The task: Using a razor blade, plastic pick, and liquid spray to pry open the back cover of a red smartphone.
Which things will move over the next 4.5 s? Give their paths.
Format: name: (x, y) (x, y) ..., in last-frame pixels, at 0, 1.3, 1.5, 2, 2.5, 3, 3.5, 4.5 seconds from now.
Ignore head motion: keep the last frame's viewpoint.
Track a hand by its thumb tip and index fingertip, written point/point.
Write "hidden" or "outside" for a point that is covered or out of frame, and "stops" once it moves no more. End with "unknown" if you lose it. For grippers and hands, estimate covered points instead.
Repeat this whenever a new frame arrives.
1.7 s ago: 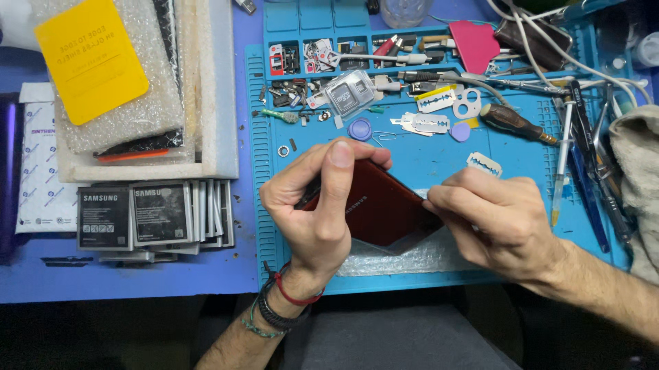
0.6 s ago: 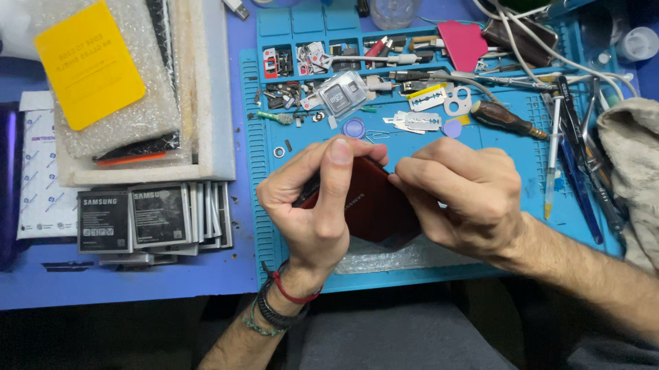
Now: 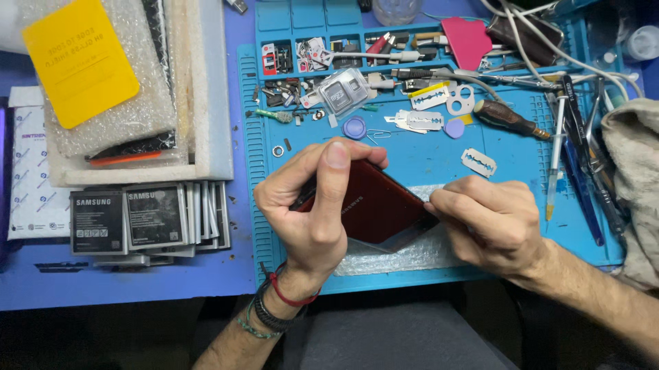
left hand: (339, 144)/(376, 161) (340, 144)/(373, 152) (339, 144)/(371, 151) (348, 147)/(379, 150) (352, 146)/(368, 171) (348, 149)/(357, 183) (351, 147)/(360, 177) (350, 150)/(357, 182)
right hand: (435, 198)/(435, 203) (418, 187)/(422, 188) (436, 201)/(437, 203) (390, 158)/(388, 162) (393, 154)/(398, 163) (411, 182)/(413, 184) (434, 196)/(435, 199) (402, 172)/(405, 176)

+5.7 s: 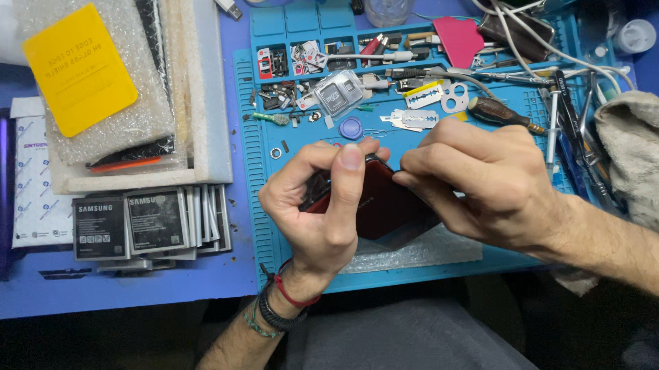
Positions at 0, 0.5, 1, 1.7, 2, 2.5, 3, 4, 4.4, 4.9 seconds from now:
dark flat plastic pry strip: hidden (448, 151) (445, 180) (456, 200) (459, 200) (456, 195) (461, 197) (446, 182) (440, 178) (437, 186)
left hand: (353, 150)/(363, 173) (329, 140)/(346, 158) (329, 138)/(342, 157) (333, 138)/(346, 157) (337, 138)/(350, 162) (339, 138)/(352, 164) (339, 139)/(352, 164) (346, 145)/(359, 172) (346, 148)/(354, 181) (339, 147)/(350, 175)
right hand: (400, 173)/(409, 170) (463, 158)/(427, 130) (432, 183)/(436, 167) (419, 184)/(425, 185) (424, 183)/(428, 184) (421, 176)/(424, 178) (423, 178)/(425, 183) (405, 161)/(409, 166) (391, 151)/(398, 157) (398, 162)/(403, 165)

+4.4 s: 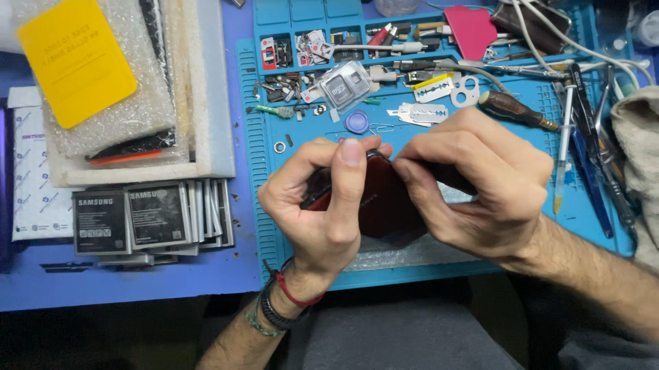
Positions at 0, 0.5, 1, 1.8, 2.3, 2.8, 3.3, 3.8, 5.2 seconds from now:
red Samsung smartphone: (378, 200) (374, 199) (376, 194) (395, 207) (385, 199) (369, 214) (375, 210) (365, 188) (376, 191)
dark flat plastic pry strip: (451, 177) (447, 185) (441, 140) (459, 136) (469, 111) (469, 106) (471, 112) stops
razor blade with yellow edge: (432, 88) (432, 88) (432, 88) (432, 88) (432, 88) (432, 88) (429, 90) (505, 79) (447, 179)
left hand: (354, 145)/(362, 179) (347, 144)/(358, 172) (316, 133)/(331, 150) (310, 181)/(326, 167) (312, 162)/(327, 163) (284, 180)/(305, 182) (308, 163)/(330, 169) (304, 137)/(320, 136) (342, 135)/(339, 158)
right hand: (402, 148)/(409, 155) (408, 160)/(413, 163) (457, 138)/(448, 108) (625, 142)/(620, 135) (480, 161)/(494, 137) (483, 136)/(494, 99) (433, 100)/(437, 66) (471, 95)/(495, 82) (422, 180)/(427, 175)

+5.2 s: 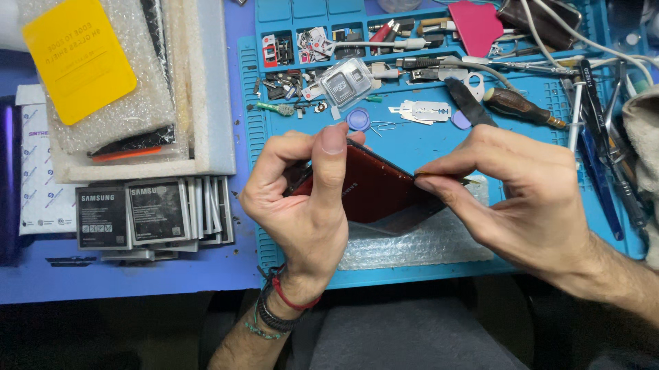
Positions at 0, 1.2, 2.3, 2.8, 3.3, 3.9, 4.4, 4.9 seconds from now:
red Samsung smartphone: (371, 189) (366, 196) (366, 191) (366, 191) (362, 191) (359, 192) (367, 203) (366, 203)
razor blade with yellow edge: (445, 178) (416, 164) (460, 193) (444, 185) (438, 183) (449, 192) (413, 178) (415, 179)
left hand: (336, 133)/(334, 156) (341, 143)/(333, 171) (326, 140)/(320, 172) (328, 135)/(322, 169) (327, 137)/(320, 170) (312, 135)/(308, 172) (341, 148)/(332, 178) (334, 151)/(330, 181)
right hand: (420, 179)/(424, 174) (377, 158)/(392, 161) (435, 186)/(439, 185) (416, 170)/(424, 179) (410, 172)/(416, 178) (420, 184)/(428, 185) (381, 166)/(395, 169) (378, 169)/(391, 173)

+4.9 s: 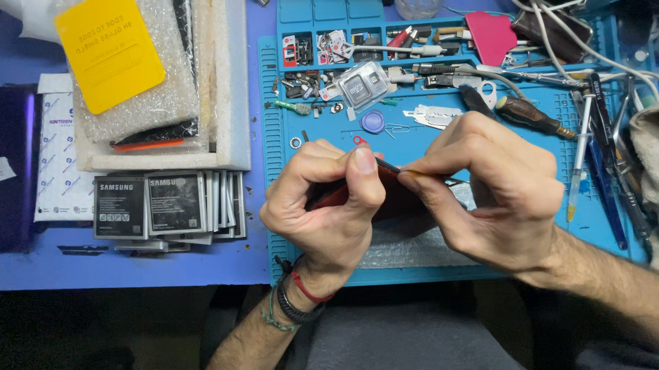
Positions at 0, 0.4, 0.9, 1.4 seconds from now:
razor blade with yellow edge: (435, 178) (456, 192) (464, 183) (454, 179)
left hand: (361, 147)/(354, 176) (360, 146)/(350, 177) (350, 134)/(342, 167) (353, 133)/(344, 167)
right hand: (400, 167)/(413, 171) (424, 181)/(436, 183) (437, 184)/(444, 179) (444, 178)/(446, 176)

